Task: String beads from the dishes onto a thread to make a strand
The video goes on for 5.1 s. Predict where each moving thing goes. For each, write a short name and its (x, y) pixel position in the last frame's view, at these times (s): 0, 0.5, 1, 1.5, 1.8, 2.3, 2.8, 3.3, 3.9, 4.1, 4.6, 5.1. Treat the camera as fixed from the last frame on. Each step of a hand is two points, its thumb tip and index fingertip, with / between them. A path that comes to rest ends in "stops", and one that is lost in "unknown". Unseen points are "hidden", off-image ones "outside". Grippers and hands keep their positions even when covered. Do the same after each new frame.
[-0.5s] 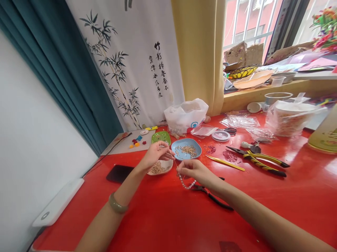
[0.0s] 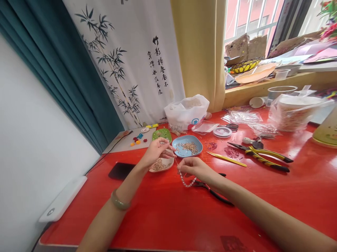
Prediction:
strand of white and gold beads on thread: (186, 185) (185, 186) (185, 185) (184, 186) (184, 186) (185, 183) (186, 179) (191, 168) (188, 173) (185, 174) (181, 175) (179, 177)
left hand: (171, 143)/(168, 144) (171, 143)/(168, 144) (171, 143)/(168, 144) (171, 144)/(168, 145) (171, 144)/(168, 145) (171, 143)/(171, 146) (173, 145)/(172, 147) (181, 156)/(180, 154) (184, 154)/(184, 154) (183, 153)/(185, 154) (182, 153)/(186, 156) (183, 155)/(188, 159)
right hand: (177, 168)/(180, 172) (177, 168)/(180, 171) (177, 168)/(180, 172) (177, 168)/(180, 172) (177, 167)/(180, 171) (179, 161)/(183, 165) (182, 157)/(185, 162) (187, 149)/(188, 153) (189, 147)/(188, 149) (190, 144)/(187, 143) (189, 147)/(184, 145) (188, 148)/(185, 149)

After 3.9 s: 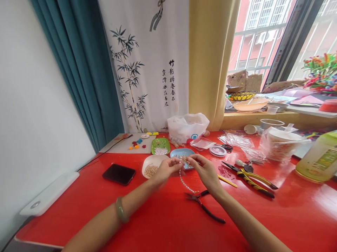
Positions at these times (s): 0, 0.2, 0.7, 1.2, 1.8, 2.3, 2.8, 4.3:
strand of white and gold beads on thread: (184, 184) (182, 184) (178, 185) (176, 186) (164, 181) (165, 179) (181, 189) (183, 167)
left hand: (184, 165)/(183, 165) (183, 164)/(183, 165) (182, 164)/(184, 167) (183, 166)/(186, 171) (181, 163)/(182, 166) (181, 164)/(182, 167) (183, 169)/(183, 169) (177, 142)/(175, 141)
right hand: (189, 159)/(187, 162) (190, 157)/(187, 156) (189, 159)/(184, 157) (188, 160)/(184, 161) (187, 161)/(181, 160) (185, 161)/(180, 162) (185, 165)/(179, 166) (186, 165)/(177, 168)

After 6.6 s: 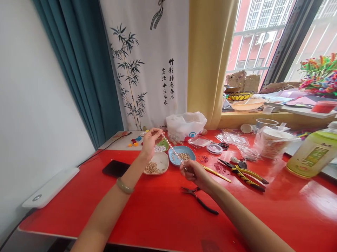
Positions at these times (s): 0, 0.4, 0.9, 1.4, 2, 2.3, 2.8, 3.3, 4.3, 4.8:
strand of white and gold beads on thread: (173, 149) (173, 148) (174, 147) (174, 148) (175, 149) (177, 152) (176, 150) (178, 149) (184, 156) (183, 157)
left hand: (162, 131)/(161, 132) (161, 132)/(161, 132) (163, 133)/(162, 133) (163, 134)/(162, 134) (165, 134)/(163, 135) (167, 136)/(165, 137) (167, 136)/(166, 137) (168, 138)/(167, 139) (172, 141)/(170, 143) (173, 142)/(170, 143)
right hand: (185, 166)/(182, 168) (185, 161)/(184, 166) (186, 165)/(186, 167) (187, 161)/(184, 165) (186, 161)/(185, 165) (186, 164)/(185, 168) (186, 161)/(186, 167) stops

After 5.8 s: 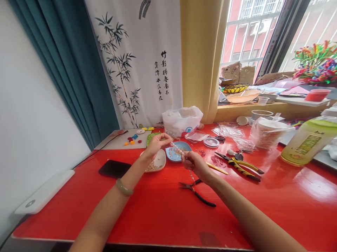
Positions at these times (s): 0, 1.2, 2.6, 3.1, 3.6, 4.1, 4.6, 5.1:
strand of white and gold beads on thread: (184, 158) (190, 170) (193, 172) (191, 172) (192, 173) (194, 174) (195, 174) (197, 173)
left hand: (173, 139)/(170, 141) (175, 142)/(173, 144) (178, 146)/(176, 147) (179, 147)/(177, 149) (180, 146)/(177, 148) (181, 150)/(180, 151) stops
right hand: (185, 157)/(188, 162) (184, 155)/(181, 162) (184, 156)/(186, 162) (185, 158)/(183, 163) (184, 155)/(184, 161) (183, 155)/(183, 161) (183, 154)/(181, 160) (181, 153)/(181, 158)

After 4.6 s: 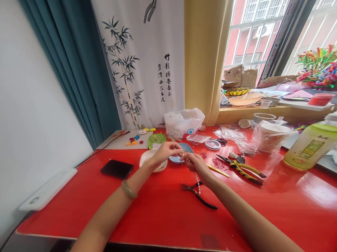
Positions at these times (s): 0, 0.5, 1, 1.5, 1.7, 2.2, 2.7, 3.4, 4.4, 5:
strand of white and gold beads on thread: (196, 176) (198, 175) (198, 163) (196, 162) (198, 162) (190, 148) (181, 144) (175, 147) (156, 127) hidden
left hand: (183, 151)/(182, 153) (182, 152)/(180, 153) (178, 150)/(179, 151) (173, 153)/(176, 154) (165, 152)/(166, 154) (159, 153)/(159, 154) (184, 155)/(184, 146) (172, 146)/(175, 144) (155, 118)/(156, 117) (177, 152)/(178, 153)
right hand: (185, 155)/(183, 161) (183, 154)/(182, 159) (178, 152)/(182, 155) (178, 152)/(181, 154) (182, 149)/(184, 151) (178, 133)/(183, 136) (180, 122)/(181, 123) (180, 147)/(174, 145) (176, 156)/(173, 156) (196, 166)/(186, 159)

